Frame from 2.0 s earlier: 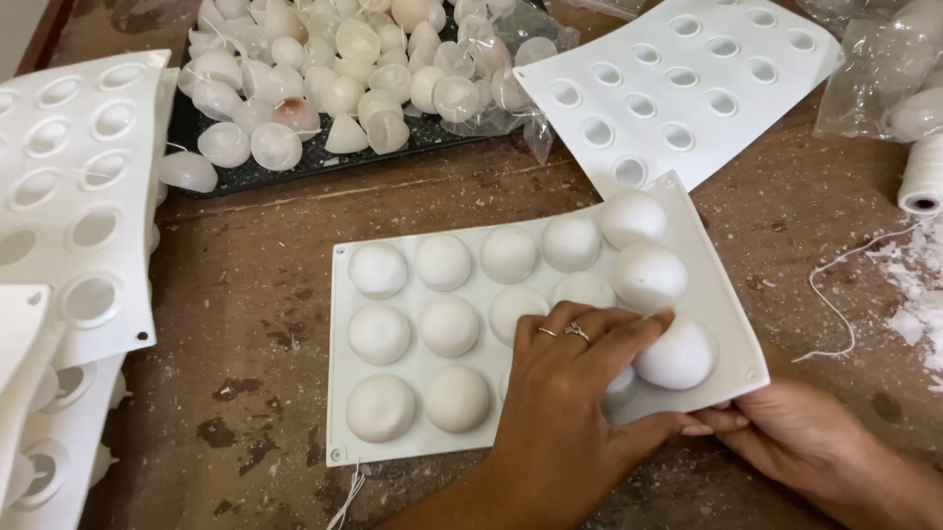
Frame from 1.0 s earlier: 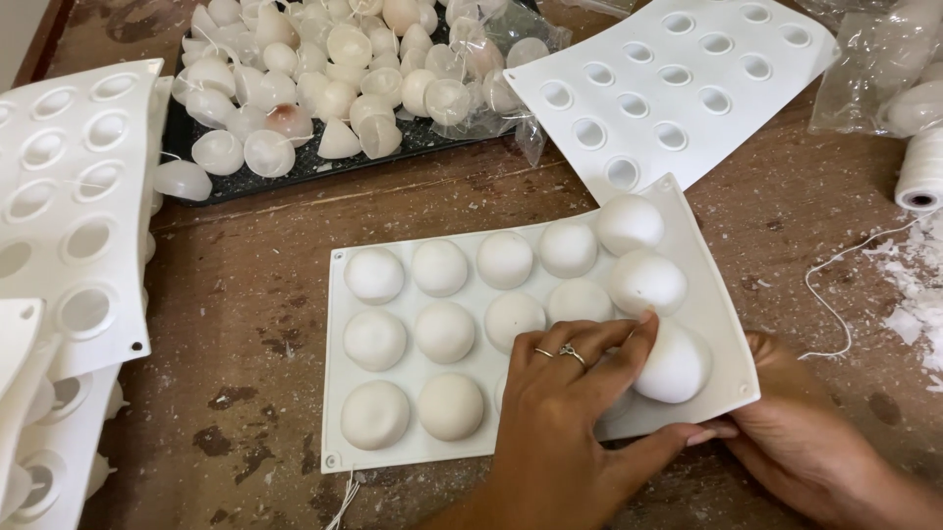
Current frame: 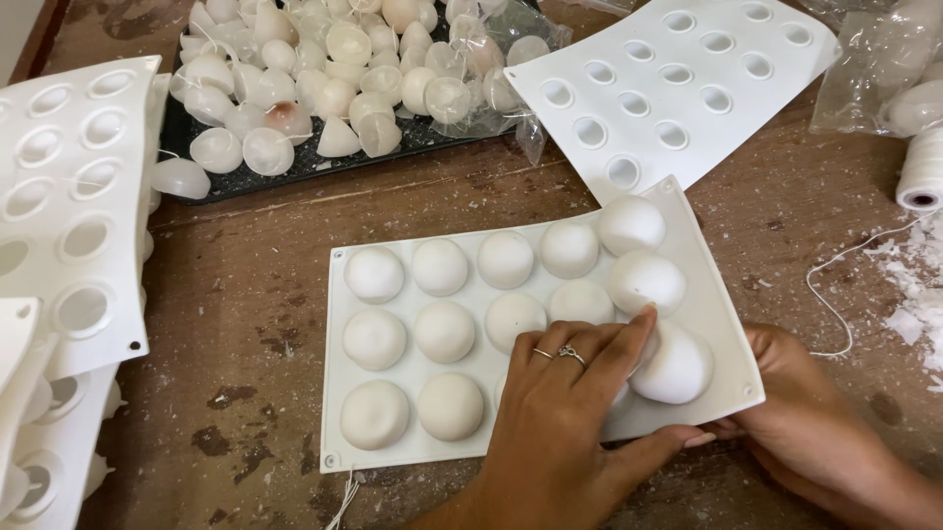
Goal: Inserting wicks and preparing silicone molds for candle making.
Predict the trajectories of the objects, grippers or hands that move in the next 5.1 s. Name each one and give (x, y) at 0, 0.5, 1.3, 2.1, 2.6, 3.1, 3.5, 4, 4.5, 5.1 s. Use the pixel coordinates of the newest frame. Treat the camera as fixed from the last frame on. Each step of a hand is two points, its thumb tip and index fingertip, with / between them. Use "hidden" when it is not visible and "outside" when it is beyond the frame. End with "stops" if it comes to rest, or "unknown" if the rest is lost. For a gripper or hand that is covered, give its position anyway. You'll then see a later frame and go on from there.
bundle of cut white wicks: (343, 503) (343, 503) (343, 503) (343, 503) (343, 503) (343, 503) (343, 503) outside (492, 395) (575, 459)
left hand: (695, 448)/(645, 312) (679, 418)/(647, 317) (659, 396)/(634, 314) (665, 403)/(635, 313) (662, 398)/(633, 318) (576, 465)/(582, 399) outside/(607, 506) outside (353, 508)/(361, 498) (564, 452)/(552, 422)
right hand: (679, 382)/(668, 365) (718, 377)/(701, 389) (706, 371)/(697, 377) (726, 377)/(688, 380) (786, 412)/(767, 359) (818, 448)/(827, 433) outside outside (524, 424)/(499, 417) (597, 440)/(577, 421)

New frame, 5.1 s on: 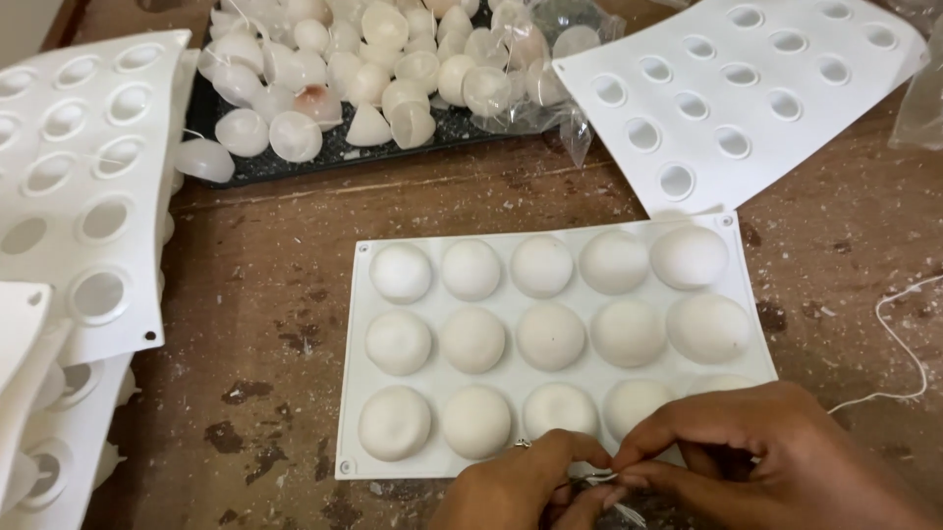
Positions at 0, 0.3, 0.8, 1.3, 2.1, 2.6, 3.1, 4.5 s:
bundle of cut white wicks: (609, 489) (598, 482) (617, 505) (635, 514) (634, 522) hidden hidden hidden
single white wick: hidden hidden hidden (668, 482) (649, 467) (675, 496) (683, 496) (675, 492)
left hand: (612, 499)/(597, 460) (614, 489)/(587, 446) (610, 491)/(586, 470) (600, 488)/(585, 481) (612, 465)/(611, 499) (631, 492)/(639, 460) (655, 513)/(660, 479) (652, 505)/(656, 442)
right hand: (650, 489)/(626, 464) (644, 490)/(648, 455) (649, 497)/(667, 470) (651, 516)/(635, 453) (635, 489)/(628, 458) (650, 503)/(639, 483) (684, 526)/(670, 487) (654, 504)/(646, 474)

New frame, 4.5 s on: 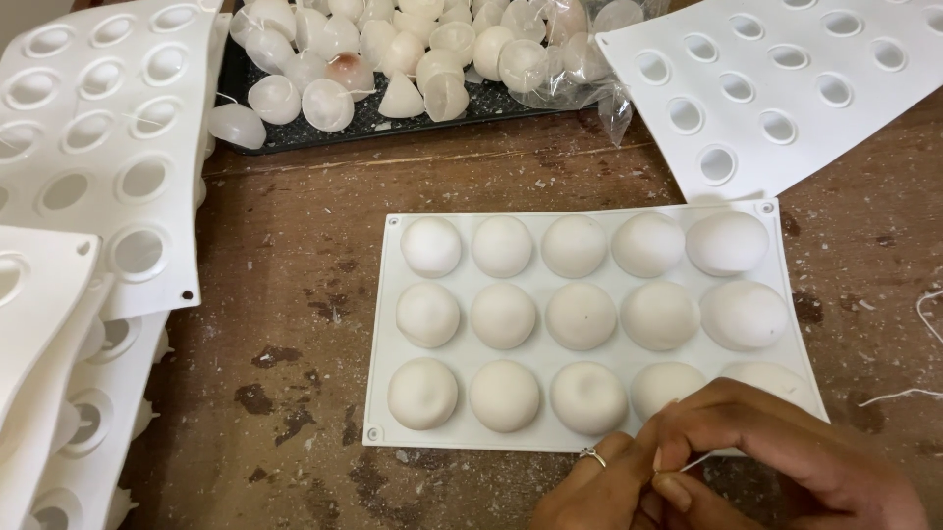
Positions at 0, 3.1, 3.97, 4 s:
long metal needle: hidden outside (743, 382) (743, 379)
left hand: (666, 478)/(672, 418) outside (713, 471)/(678, 397) (716, 471)/(679, 397)
right hand: (671, 473)/(663, 444) outside/(714, 512) (917, 386)/(815, 351) (923, 379)/(817, 348)

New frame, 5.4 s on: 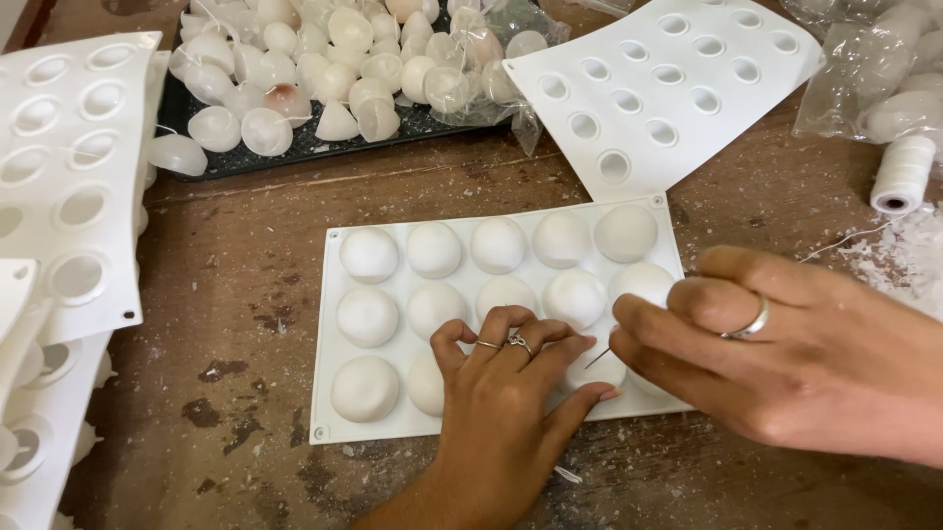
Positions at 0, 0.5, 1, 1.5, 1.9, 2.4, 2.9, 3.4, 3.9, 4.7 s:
white silicone dome mold: (505, 309) (505, 309) (505, 309) (515, 312) (518, 325) (506, 312) (500, 319) (495, 312) (496, 307) (492, 301)
long metal needle: (604, 353) (654, 320) (745, 371) outside (787, 350) (774, 272) (753, 329) (802, 315) (781, 319) (751, 325)
single white wick: hidden (694, 271) (699, 421) (866, 521) (686, 438) (671, 392) (686, 434) (717, 422) (696, 413) (699, 425)
left hand: (609, 396)/(584, 341) (608, 406)/(586, 341) (626, 439)/(591, 348) (584, 416)/(605, 369) (590, 382)/(599, 359) (597, 389)/(588, 319) (595, 404)/(564, 277) (605, 391)/(556, 281) (598, 396)/(558, 286) (598, 389)/(555, 280)
right hand: (692, 372)/(632, 343) (790, 336)/(712, 312) (782, 387)/(843, 376) (899, 507)/(892, 490) (731, 421)/(726, 398) (719, 373)/(711, 347) (722, 395)/(714, 367) (737, 390)/(734, 358) (719, 383)/(718, 360) (713, 380)/(709, 360)

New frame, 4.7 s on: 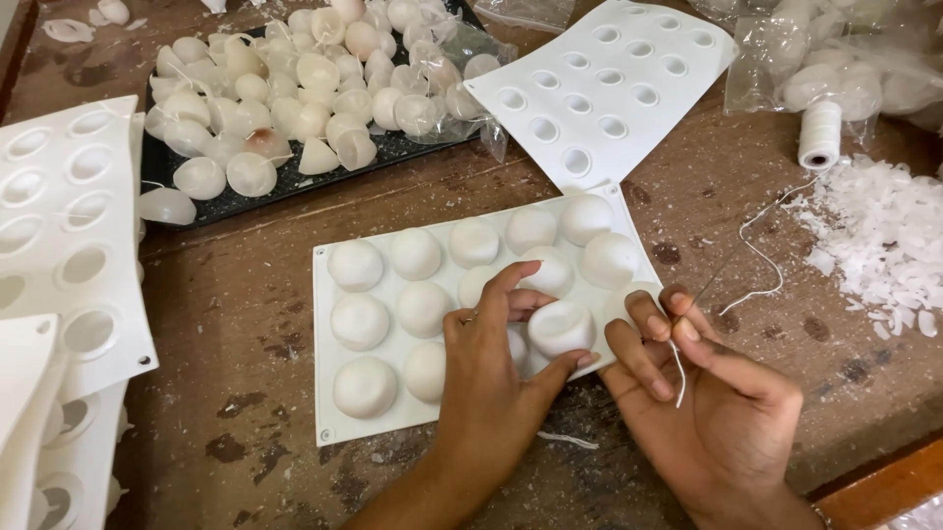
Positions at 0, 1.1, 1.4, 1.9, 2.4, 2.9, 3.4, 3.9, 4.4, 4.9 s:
long metal needle: (710, 281) (726, 258) (668, 348) (607, 363) hidden hidden hidden hidden hidden hidden
single white wick: (681, 375) (644, 351) (686, 421) (634, 417) (583, 403) (591, 402) (582, 416) (606, 420) (595, 418) (604, 415)
left hand: (589, 361)/(537, 268) (573, 334)/(530, 271) (577, 345)/(535, 277) (563, 319)/(539, 268) (556, 316)/(536, 264) (559, 316)/(545, 274) (556, 309)/(551, 279) (572, 340)/(551, 283) stops
right hand: (686, 334)/(681, 318) (662, 322)/(662, 317) (697, 400)/(676, 391) (641, 398)/(638, 384) (588, 367)/(587, 366) (596, 370)/(600, 373) (589, 378)/(600, 388) (607, 386)/(627, 372) (596, 390)/(614, 380) (601, 386)/(622, 369)

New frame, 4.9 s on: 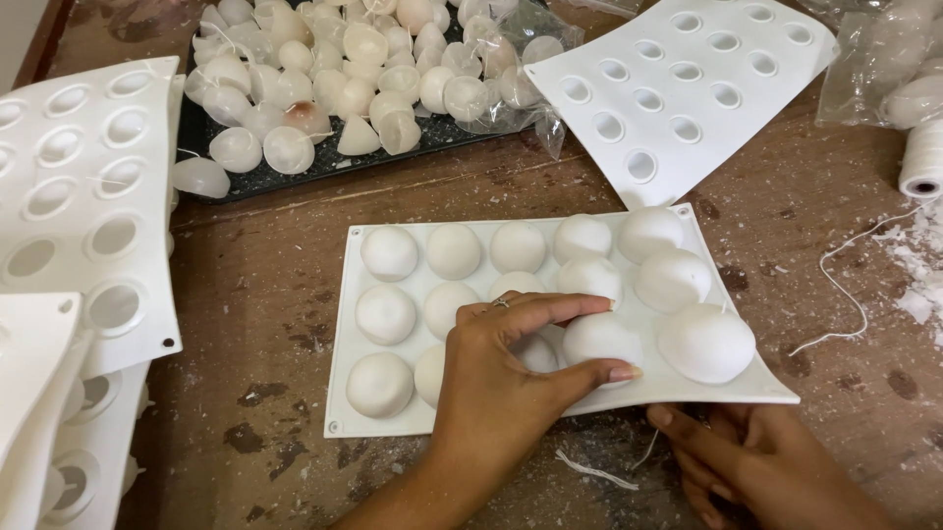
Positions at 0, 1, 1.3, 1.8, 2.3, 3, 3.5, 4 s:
white silicone dome mold: (519, 309) (523, 318) (527, 325) (527, 335) (524, 328) (510, 311) (503, 284) (509, 281)
long metal needle: hidden (585, 318) (587, 309) (607, 293) (708, 250) (628, 285) (583, 304) hidden
single white wick: (648, 449) hidden hidden hidden (622, 362) hidden hidden hidden
left hand: (630, 377)/(606, 314) (633, 394)/(609, 322) (638, 396)/(603, 301) (638, 420)/(571, 277) (635, 434)/(585, 290) (571, 305)/(513, 232) (498, 261)/(481, 234) (523, 270)/(481, 220)
right hand: (649, 418)/(671, 399) (656, 407)/(660, 394) (758, 443)/(717, 407) (618, 323)/(608, 317) (738, 202)/(712, 214) (659, 372)/(641, 334) (562, 292)/(568, 273) (557, 287)/(566, 272)

